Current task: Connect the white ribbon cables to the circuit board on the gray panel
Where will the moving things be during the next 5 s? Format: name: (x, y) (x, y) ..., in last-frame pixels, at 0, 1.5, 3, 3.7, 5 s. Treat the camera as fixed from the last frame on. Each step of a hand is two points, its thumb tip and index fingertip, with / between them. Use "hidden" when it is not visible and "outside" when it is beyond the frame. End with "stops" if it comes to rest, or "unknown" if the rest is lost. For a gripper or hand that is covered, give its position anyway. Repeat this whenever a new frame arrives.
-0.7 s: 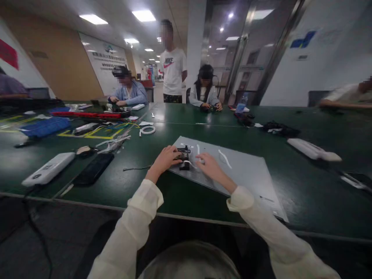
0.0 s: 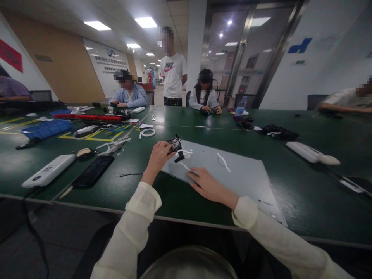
gray metal panel: (224, 177) (199, 175) stops
circuit board in black bracket: (176, 148) (191, 164) (194, 161) (194, 162) (197, 165)
white ribbon strip: (224, 162) (211, 148) (217, 148) (210, 156) (215, 144)
white ribbon strip: (187, 152) (187, 152) (187, 152) (187, 152) (211, 156)
white ribbon strip: (184, 165) (184, 165) (184, 165) (212, 172) (218, 157)
left hand: (174, 153)/(173, 148) (192, 172)/(191, 165) (194, 167)/(194, 159) (195, 169)/(193, 162) (198, 175)/(196, 168)
right hand: (192, 185)/(186, 175) (208, 157)/(207, 154) (212, 155)/(210, 152) (210, 165)/(209, 165) (217, 149)/(217, 152)

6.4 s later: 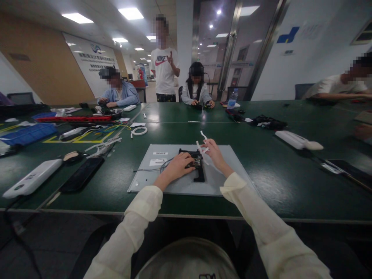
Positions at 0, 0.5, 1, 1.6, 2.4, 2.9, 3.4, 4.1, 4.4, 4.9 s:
white ribbon strip: (204, 137) (204, 137) (204, 136) (205, 133) (216, 136) (210, 155) (209, 156) (209, 157) (209, 157) (216, 156)
white ribbon strip: (201, 150) (201, 151) (201, 151) (199, 155) (202, 160) (198, 156) stops
white ribbon strip: (206, 150) (206, 150) (203, 148) (202, 146) (204, 153) (201, 169) (203, 172) stops
left hand: (195, 169)/(195, 163) (195, 168)/(195, 162) (198, 143)/(197, 144) (192, 141)/(193, 137) (199, 153)/(198, 159) (199, 167)/(198, 174) (198, 169)/(197, 173) (198, 171)/(196, 173) (197, 172)/(195, 174) (190, 173)/(187, 174)
right hand: (206, 143)/(206, 144) (206, 143)/(206, 144) (206, 143)/(205, 143) (206, 141)/(205, 142) (215, 144)/(208, 148) (206, 166)/(208, 171) (207, 168)/(208, 172) (206, 169)/(208, 172) (206, 170)/(209, 173) (214, 170)/(214, 168)

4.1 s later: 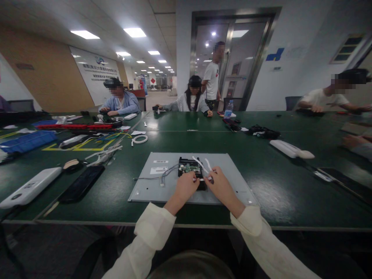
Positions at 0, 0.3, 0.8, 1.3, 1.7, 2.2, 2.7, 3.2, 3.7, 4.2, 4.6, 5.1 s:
white ribbon strip: (208, 165) (208, 165) (215, 164) (191, 169) (178, 163) (172, 164) (171, 169) (171, 171) (170, 165) stops
white ribbon strip: (200, 164) (200, 164) (198, 164) (198, 164) (198, 164) (198, 164) (198, 164) (198, 164) (198, 163) (197, 160) (194, 155) (199, 146)
left hand: (198, 179)/(196, 181) (197, 180)/(195, 182) (190, 181)/(187, 182) (185, 162)/(186, 164) (177, 157)/(176, 159) (171, 158)/(172, 160) (172, 163)/(172, 166) (171, 164)/(171, 162) (173, 157)/(174, 154) (191, 159)/(195, 154) (189, 158)/(192, 153) (189, 158)/(191, 153)
right hand: (206, 177)/(208, 180) (206, 178)/(209, 181) (213, 178)/(214, 177) (197, 183)/(190, 174) (183, 172)/(179, 170) (176, 174)/(172, 174) (173, 179)/(172, 180) (169, 186)/(170, 185) (198, 160)/(197, 160) (204, 161)/(203, 164) (199, 160)/(199, 161) (201, 153)/(200, 156)

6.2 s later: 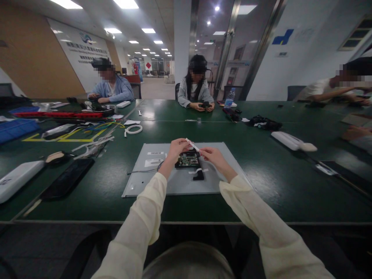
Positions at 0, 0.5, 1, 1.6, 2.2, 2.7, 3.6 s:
gray metal panel: (184, 168) (184, 168) (184, 168) (184, 168) (184, 168) (184, 168) (196, 161)
white ribbon strip: (193, 145) (194, 149) (196, 151) (196, 154) (196, 154) (199, 152) (199, 152)
left hand: (192, 142)/(191, 142) (185, 141)/(188, 137) (188, 150)/(193, 148) (188, 154)/(193, 152) (187, 154)/(192, 147) (184, 149)/(186, 138) (156, 139)/(156, 129)
right hand: (199, 151)/(198, 152) (199, 152)/(199, 154) (201, 153)/(199, 155) (201, 156)/(202, 152) (204, 158)/(207, 154) (203, 155)/(199, 149) (181, 182)/(179, 168)

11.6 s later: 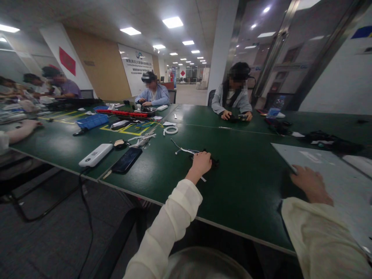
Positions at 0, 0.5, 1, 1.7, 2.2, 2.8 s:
gray metal panel: (331, 186) (328, 183) (325, 179) (321, 186) (304, 188) (282, 182)
left hand: (211, 160)/(210, 158) (211, 159)/(210, 158) (212, 160)/(210, 157) (210, 166)/(209, 159) (211, 166)/(208, 160) (212, 169)/(207, 158)

